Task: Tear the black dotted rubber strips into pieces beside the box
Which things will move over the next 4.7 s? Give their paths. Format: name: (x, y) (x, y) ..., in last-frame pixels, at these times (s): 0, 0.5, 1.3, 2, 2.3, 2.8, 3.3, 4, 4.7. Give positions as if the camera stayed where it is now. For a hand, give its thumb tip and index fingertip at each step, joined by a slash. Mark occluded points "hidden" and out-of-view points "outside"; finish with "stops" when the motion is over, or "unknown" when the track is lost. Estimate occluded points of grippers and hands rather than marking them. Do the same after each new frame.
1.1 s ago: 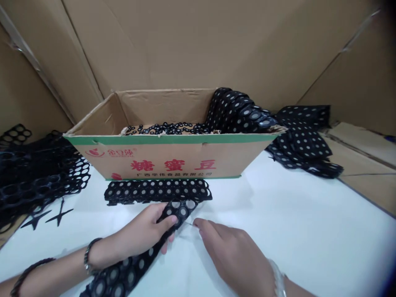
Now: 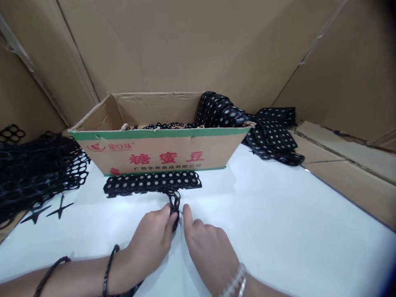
black dotted rubber strip: (173, 221) (153, 258) (149, 267) (150, 254) (148, 254) (146, 264) (148, 262) stops
thin metal pick tool: (181, 212) (180, 193) (185, 190) (189, 188) (198, 190) (229, 99) (180, 206) (179, 208) (193, 192)
left hand: (175, 212)/(173, 224) (175, 212)/(170, 224) (175, 215)/(167, 230) (168, 203)/(171, 214) (167, 210)/(168, 216) (171, 209)/(166, 223) (167, 205)/(169, 219) (168, 205)/(169, 220) (168, 206)/(161, 221)
right hand: (198, 229)/(186, 206) (208, 220)/(185, 193) (217, 192)/(207, 178) (188, 192)/(183, 183) (194, 192)/(194, 190) (214, 115)/(227, 98) (204, 221)/(191, 218) (206, 224)/(192, 220) (209, 205)/(202, 206)

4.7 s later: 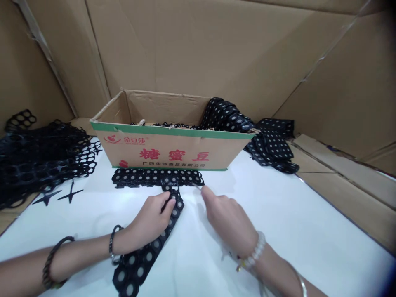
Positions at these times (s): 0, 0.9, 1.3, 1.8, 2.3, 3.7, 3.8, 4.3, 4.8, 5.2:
black dotted rubber strip: (155, 244) (160, 250) (164, 243) (169, 238) (218, 233) (187, 209) (187, 210) (174, 221) (172, 226) (171, 225)
thin metal pick tool: (199, 188) (205, 190) (208, 190) (245, 203) hidden (194, 202) (192, 203) (203, 190) (196, 207) (196, 210)
small black rubber ring: hidden hidden (226, 188) (241, 202) (307, 167) hidden hidden hidden hidden hidden
left hand: (176, 198)/(169, 211) (181, 208)/(175, 220) (180, 211)/(179, 215) (182, 203)/(172, 216) (215, 228)/(209, 241) (187, 197)/(182, 209) (187, 201)/(182, 212) (186, 195)/(177, 207) (194, 207)/(187, 213) (192, 204)/(186, 212)
right hand: (212, 201)/(206, 202) (197, 216)/(184, 211) (215, 194)/(214, 201) (241, 203)/(240, 198) (274, 152)/(275, 155) (214, 215)/(200, 214) (212, 216)/(198, 214) (216, 206)/(208, 203) (205, 215)/(204, 222) (205, 218)/(206, 227)

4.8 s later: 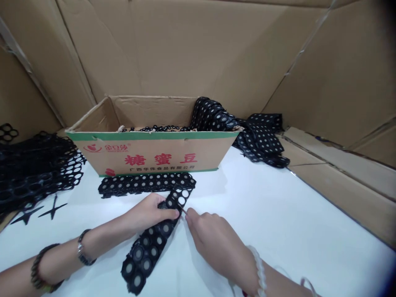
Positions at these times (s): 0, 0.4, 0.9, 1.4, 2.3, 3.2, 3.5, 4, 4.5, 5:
black dotted rubber strip: (157, 236) (157, 234) (174, 205) (169, 206) (169, 216) (164, 220) (159, 213) (163, 211) stops
thin metal pick tool: (184, 212) (185, 214) (185, 204) (185, 196) (177, 208) (196, 192) (181, 210) (179, 213) stops
left hand: (180, 212)/(174, 219) (179, 209)/(174, 218) (174, 213)/(172, 222) (169, 203)/(166, 216) (168, 205)/(165, 220) (167, 202)/(157, 218) (174, 210)/(163, 216) (170, 215)/(161, 222) (170, 213)/(163, 221) (171, 212)/(168, 229)
right hand: (193, 220)/(194, 227) (193, 223)/(195, 232) (192, 223)/(185, 225) (193, 204)/(193, 209) (181, 215)/(182, 222) (198, 196)/(201, 207) (182, 215)/(189, 229) (181, 216)/(190, 232) (182, 217)/(193, 233) (191, 224)/(185, 226)

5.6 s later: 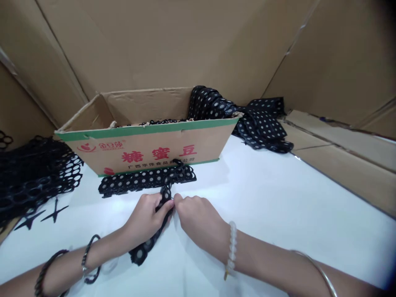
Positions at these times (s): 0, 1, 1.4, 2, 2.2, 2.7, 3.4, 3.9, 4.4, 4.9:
black dotted rubber strip: (165, 200) (174, 201) (170, 199) (173, 195) (173, 198) (175, 196) (173, 198) (172, 196) stops
thin metal pick tool: hidden (185, 187) (183, 192) (180, 199) (179, 202) (179, 202) (179, 202) (189, 189) (200, 177) (180, 200)
left hand: (173, 200)/(162, 217) (176, 195)/(170, 209) (173, 194)/(162, 207) (176, 193)/(170, 206) (177, 199)/(172, 211) (173, 204)/(168, 215) (172, 198)/(167, 211) (172, 203)/(167, 216) (170, 194)/(159, 209) (174, 197)/(164, 209)
right hand: (187, 207)/(180, 210) (196, 197)/(192, 199) (201, 205)/(192, 206) (189, 198)/(194, 208) (184, 206)/(190, 215) (196, 214)/(186, 215) (197, 214)/(190, 217) (191, 212)/(182, 212) (202, 185)/(203, 193) (194, 210)/(189, 215)

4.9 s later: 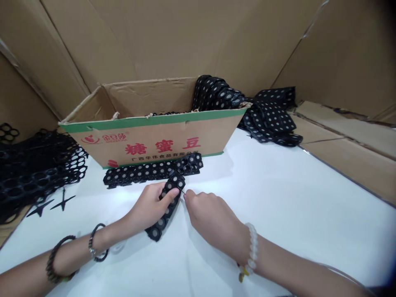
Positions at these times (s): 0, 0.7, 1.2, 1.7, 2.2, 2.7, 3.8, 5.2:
thin metal pick tool: (183, 192) (189, 183) (188, 184) (178, 189) (180, 186) (182, 183) hidden (180, 190)
left hand: (178, 188)/(168, 200) (176, 185)/(169, 198) (173, 181)/(168, 194) (174, 190)/(167, 203) (173, 184)/(165, 198) (172, 184)/(167, 199) (174, 191)/(170, 204) (173, 185)/(171, 198)
right hand: (197, 201)/(193, 207) (207, 195)/(199, 196) (194, 189)/(199, 202) (196, 201)/(188, 203) (200, 197)/(189, 196) (185, 186)/(189, 200) (186, 196)/(182, 199) (184, 195)/(191, 203)

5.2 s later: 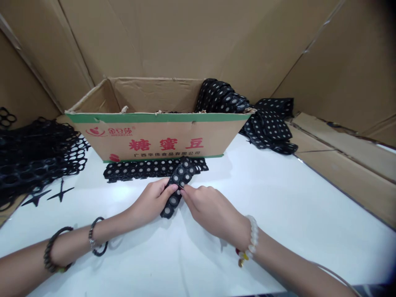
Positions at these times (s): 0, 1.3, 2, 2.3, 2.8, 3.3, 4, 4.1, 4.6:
black dotted rubber strip: (179, 177) (175, 173) (171, 181) (186, 195) (178, 177) (176, 177) (174, 182) (178, 185) (175, 174)
thin metal pick tool: (181, 188) (184, 190) (194, 181) (199, 177) (182, 193) (181, 190) (182, 187) (182, 186) (182, 183)
left hand: (176, 183)/(173, 195) (173, 183)/(168, 195) (177, 197)/(171, 210) (183, 194)/(175, 208) (173, 180)/(170, 194) (177, 188)/(165, 198) (173, 192)/(167, 203) (172, 194)/(167, 205) (175, 181)/(170, 194)
right hand: (186, 193)/(191, 201) (189, 192)/(197, 211) (188, 203)/(183, 208) (201, 179)/(207, 194) (187, 197)/(193, 211) (197, 203)/(188, 203) (187, 198)/(178, 197) (187, 199)/(179, 198) (197, 198)/(188, 197)

